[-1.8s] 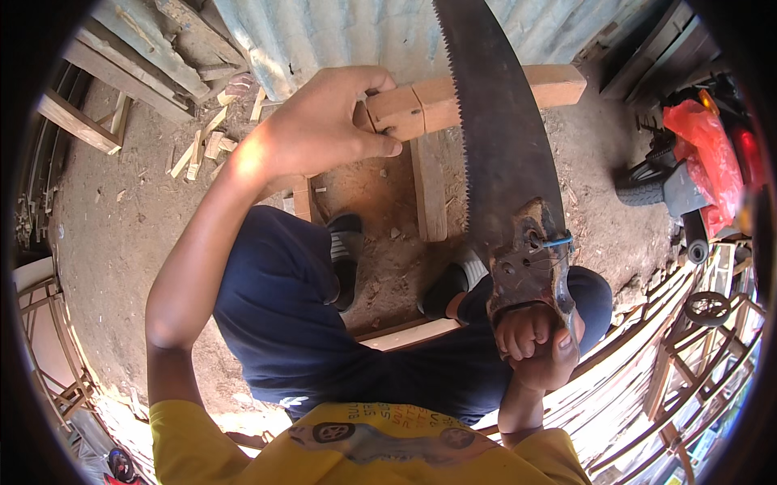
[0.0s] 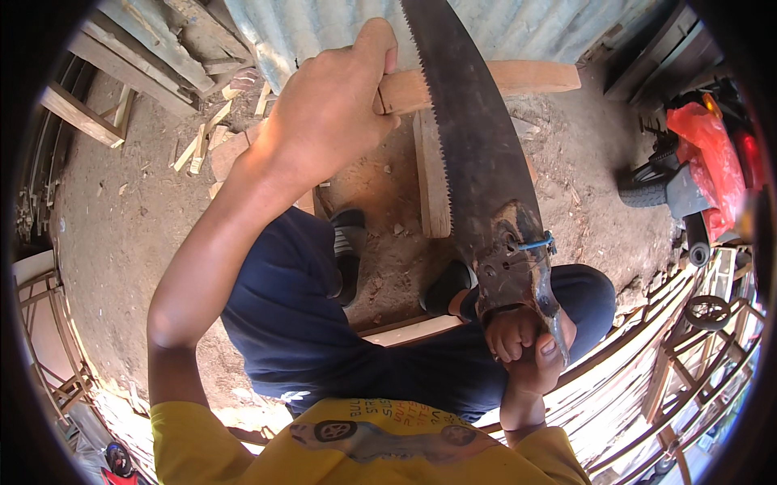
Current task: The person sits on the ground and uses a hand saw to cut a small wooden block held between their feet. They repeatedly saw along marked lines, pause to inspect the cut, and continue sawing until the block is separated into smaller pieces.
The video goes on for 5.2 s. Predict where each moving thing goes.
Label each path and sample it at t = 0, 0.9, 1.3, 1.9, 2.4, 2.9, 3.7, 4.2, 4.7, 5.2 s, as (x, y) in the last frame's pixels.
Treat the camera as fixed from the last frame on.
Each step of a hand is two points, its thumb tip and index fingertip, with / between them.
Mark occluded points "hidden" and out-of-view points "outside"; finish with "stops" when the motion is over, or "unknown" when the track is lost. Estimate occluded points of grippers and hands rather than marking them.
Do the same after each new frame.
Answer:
wooden stick with saw notches: (403, 92) (407, 92) (404, 94) (400, 98) (399, 97) (401, 98) (410, 92) (423, 97) (425, 93) (408, 88)
left hand: (387, 113)/(373, 67) (403, 122)/(370, 69) (408, 124)/(371, 68) (400, 121)/(369, 73) (408, 124)/(381, 68) (398, 112)/(377, 67) (413, 107)/(381, 60) (430, 75)/(394, 53) (421, 64)/(401, 55) (379, 35)/(400, 42)
right hand: (555, 341)/(509, 315) (553, 331)/(515, 324) (549, 333)/(511, 323) (547, 332)/(514, 308) (546, 331)/(513, 323) (535, 339)/(511, 291) (550, 330)/(511, 312) (524, 340)/(494, 318) (514, 363)/(486, 320) (507, 364)/(488, 357)

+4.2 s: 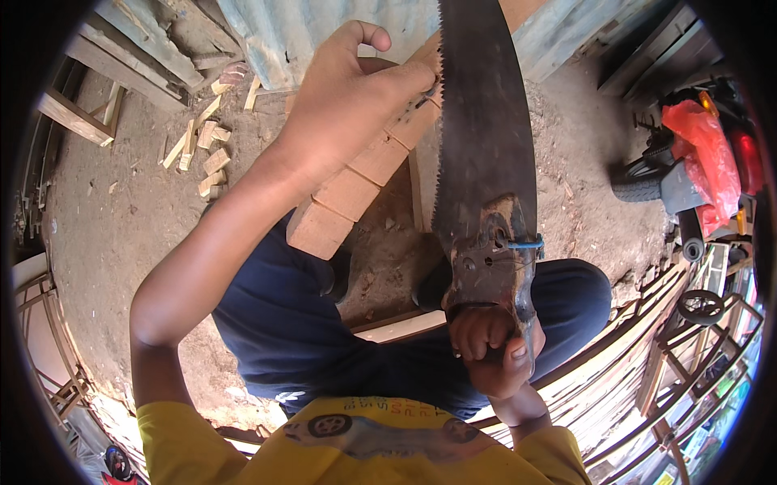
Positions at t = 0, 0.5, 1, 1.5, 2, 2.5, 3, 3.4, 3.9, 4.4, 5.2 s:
hand saw with dark blade: (486, 155) (493, 155) (477, 157) (464, 156) (466, 153) (465, 154) (453, 158) (443, 158) (436, 158) (488, 154) (494, 157)
wooden stick with saw notches: (419, 97) (421, 92) (403, 88) (394, 89) (389, 86) (381, 77) (362, 68) (354, 65) (348, 66) (375, 73) (398, 91)
left hand: (427, 74)/(389, 50) (418, 62)/(397, 52) (373, 31)/(395, 39) (379, 32)/(397, 36) (364, 25)/(391, 33) (363, 23)/(382, 34) (339, 17)/(380, 26) (325, 14)/(365, 12) (323, 13)/(358, 17) (353, 22)/(378, 33) (387, 36)/(409, 45)
right hand: (521, 348)/(490, 324) (512, 370)/(482, 326) (504, 371)/(484, 362) (500, 370)/(468, 333) (517, 359)/(480, 332) (520, 362)/(487, 344) (510, 370)/(485, 331) (511, 368)/(487, 355) (513, 363)/(479, 345) (537, 357)/(503, 331) (537, 360)/(516, 310)

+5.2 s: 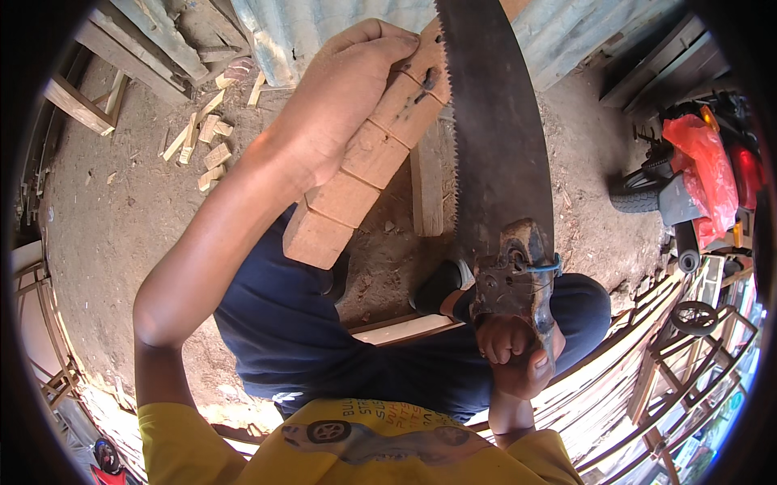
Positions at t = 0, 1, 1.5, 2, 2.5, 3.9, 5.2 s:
hand saw with dark blade: (501, 164) (493, 164) (490, 164) (483, 165) (480, 166) (516, 170) (647, 217)
wooden stick with saw notches: (413, 95) (414, 97) (416, 99) (418, 99) (422, 104) (427, 104) (440, 105)
left hand: (405, 38)/(425, 49) (406, 47)/(416, 52) (402, 37)/(417, 42) (401, 35)/(418, 38) (401, 35)/(417, 39) (440, 53)/(439, 69) (395, 76)/(410, 83)
right hand: (538, 364)/(518, 315) (554, 345)/(509, 335) (534, 357)/(486, 331) (513, 367)/(472, 344) (492, 368)/(460, 349) (540, 350)/(524, 343) (626, 368)/(598, 358)

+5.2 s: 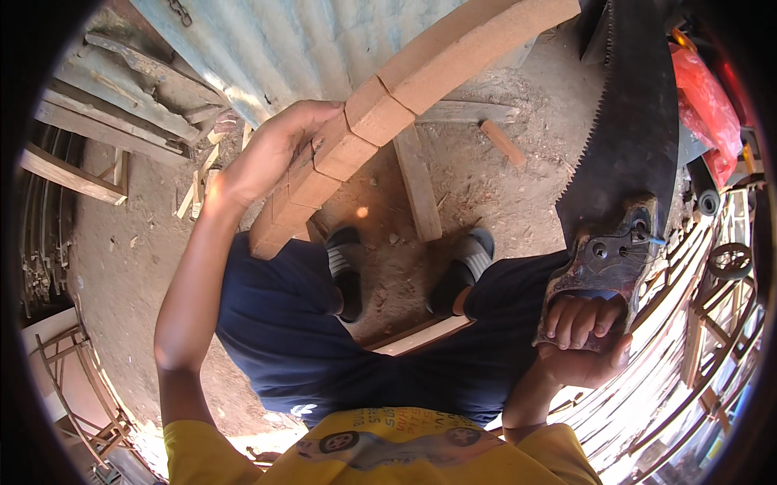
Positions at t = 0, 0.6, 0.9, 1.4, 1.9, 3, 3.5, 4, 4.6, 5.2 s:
hand saw with dark blade: (625, 164) (550, 158) (686, 194) (594, 148) (726, 288) (435, 153) (419, 167) (376, 181) (370, 193) (372, 206)
wooden stick with saw notches: (370, 119) (352, 106) (329, 94) (334, 98) (338, 98) (361, 125) (361, 146) (354, 188) (364, 195) (361, 197)
left hand: (316, 108)/(341, 107) (359, 122)/(358, 136) (335, 104)/(335, 139) (336, 112)/(351, 144) (339, 114)/(349, 147) (367, 141)/(370, 158) (364, 166)/(362, 188) (360, 206)/(358, 198) (352, 215)/(353, 191) (361, 209)/(351, 198)
right hand: (635, 346)/(600, 339) (579, 336)/(555, 317) (600, 350)/(567, 348) (592, 342)/(565, 329) (618, 384)/(583, 372) (511, 339)/(496, 319) (498, 345)/(496, 334) (396, 252)/(403, 266) (388, 252)/(392, 263) (391, 262)/(400, 274)

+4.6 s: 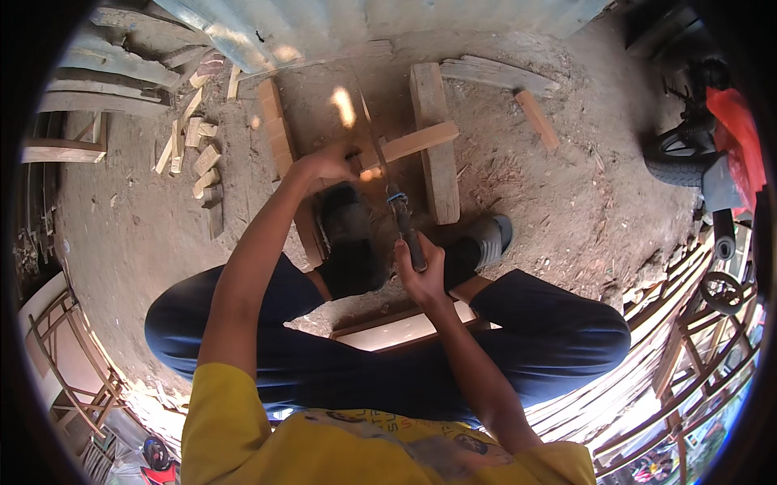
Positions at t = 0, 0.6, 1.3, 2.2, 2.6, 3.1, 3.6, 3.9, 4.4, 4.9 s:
hand saw with dark blade: (382, 164) (384, 181) (388, 196) (391, 247) (397, 233) (395, 239) (402, 244) (396, 244) (401, 253) (396, 253)
left hand: (354, 179)/(358, 149) (366, 172)/(354, 157) (365, 172)/(354, 156) (369, 169)/(359, 154) (360, 168)/(349, 153) stops
right hand: (398, 241)/(401, 252) (402, 254)/(410, 268) (409, 279)/(418, 297) (401, 330)/(407, 337) (409, 320)/(414, 326) (417, 325)/(420, 331) (435, 353)/(438, 356) (428, 354)/(430, 359) (421, 355)/(428, 364) (414, 340)/(421, 350)

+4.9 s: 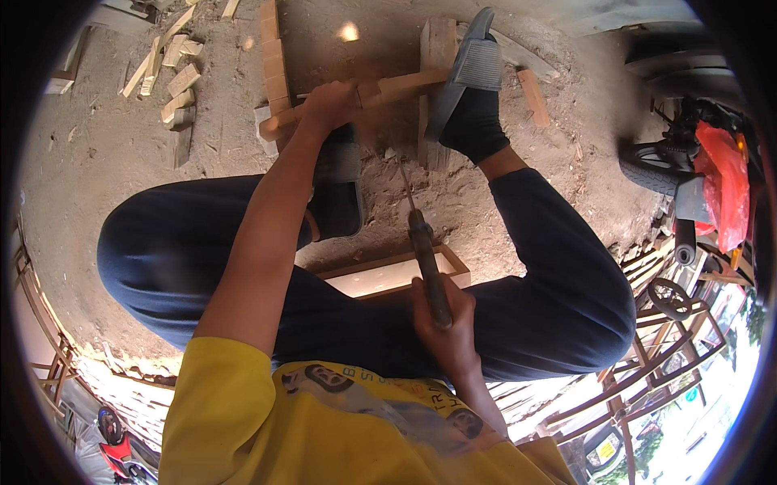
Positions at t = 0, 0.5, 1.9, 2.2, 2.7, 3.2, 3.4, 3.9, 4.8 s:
hand saw with dark blade: (407, 188) (427, 190) (415, 190) (419, 197) (406, 170) (392, 138) (398, 158) (379, 129) (406, 173)
right hand: (417, 283)/(423, 295) (440, 314)/(444, 323) (420, 282)/(425, 287) (429, 281)/(432, 294) (428, 266)/(431, 275) (417, 239)/(422, 246) (427, 258)/(431, 269) (416, 232)/(417, 243) (427, 270)/(427, 269)

